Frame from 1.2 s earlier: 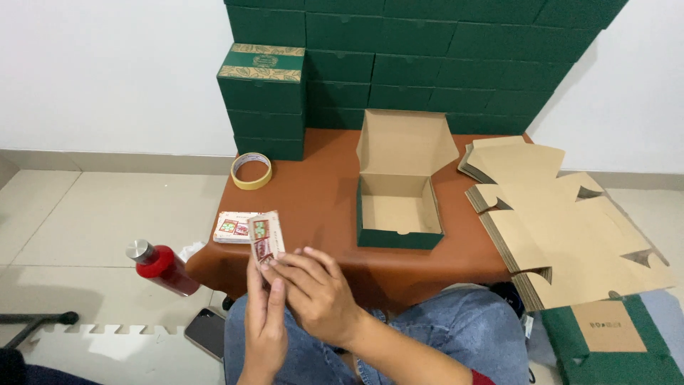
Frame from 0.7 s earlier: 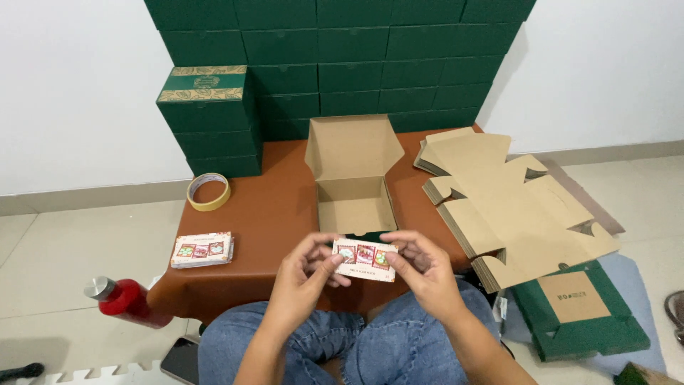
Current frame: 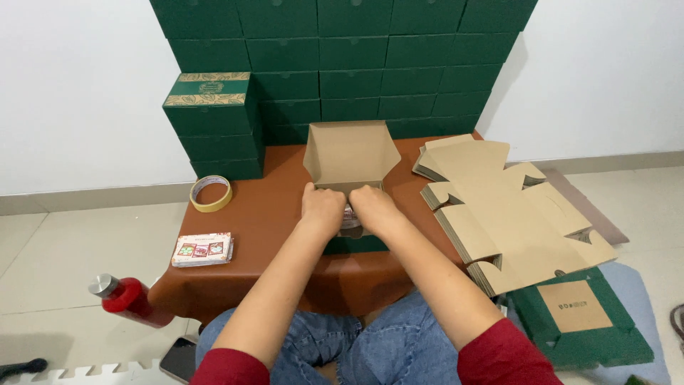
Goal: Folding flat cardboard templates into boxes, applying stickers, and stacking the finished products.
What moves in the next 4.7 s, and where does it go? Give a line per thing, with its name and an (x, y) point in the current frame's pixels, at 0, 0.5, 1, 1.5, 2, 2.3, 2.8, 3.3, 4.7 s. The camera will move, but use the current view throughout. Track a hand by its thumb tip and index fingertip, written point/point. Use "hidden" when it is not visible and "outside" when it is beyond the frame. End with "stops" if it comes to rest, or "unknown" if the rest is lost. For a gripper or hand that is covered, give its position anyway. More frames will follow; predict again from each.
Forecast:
green cardboard box with gold leaf-patterned lid: (352, 192) (355, 206) (356, 212) (359, 222) (359, 222) (361, 222) stops
left hand: (331, 207)/(334, 213) (341, 186)/(337, 184) (303, 203)/(294, 165) (316, 232)/(321, 199) (322, 244)/(318, 205) (332, 258)/(323, 226) (327, 252)/(327, 237) stops
right hand: (362, 201)/(360, 208) (368, 179)/(371, 179) (409, 191)/(402, 160) (404, 223)/(386, 198) (413, 234)/(389, 208) (400, 250)/(398, 225) (402, 248)/(399, 231) (404, 245)/(403, 232) (410, 254)/(402, 237)

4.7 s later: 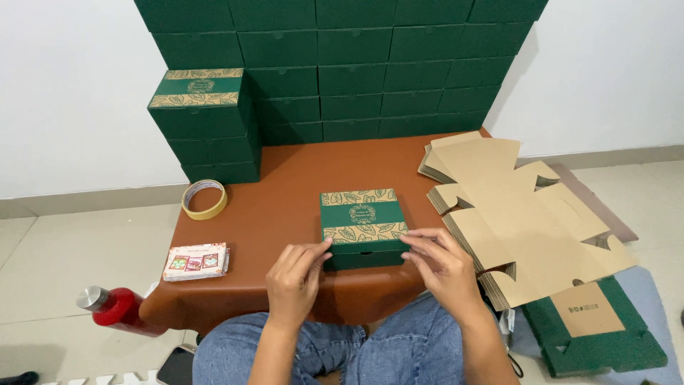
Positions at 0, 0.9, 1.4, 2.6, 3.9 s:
green cardboard box with gold leaf-patterned lid: (363, 227) (361, 226) (332, 194) (189, 68) (189, 68)
left hand: (323, 256)/(328, 241) (328, 255)/(325, 251) (297, 239)/(289, 223) (161, 107)/(116, 82) (383, 257)/(388, 248)
right hand: (411, 255)/(403, 238) (396, 260)/(393, 234) (365, 242)/(370, 207) (238, 115)/(206, 55) (552, 292)/(525, 263)

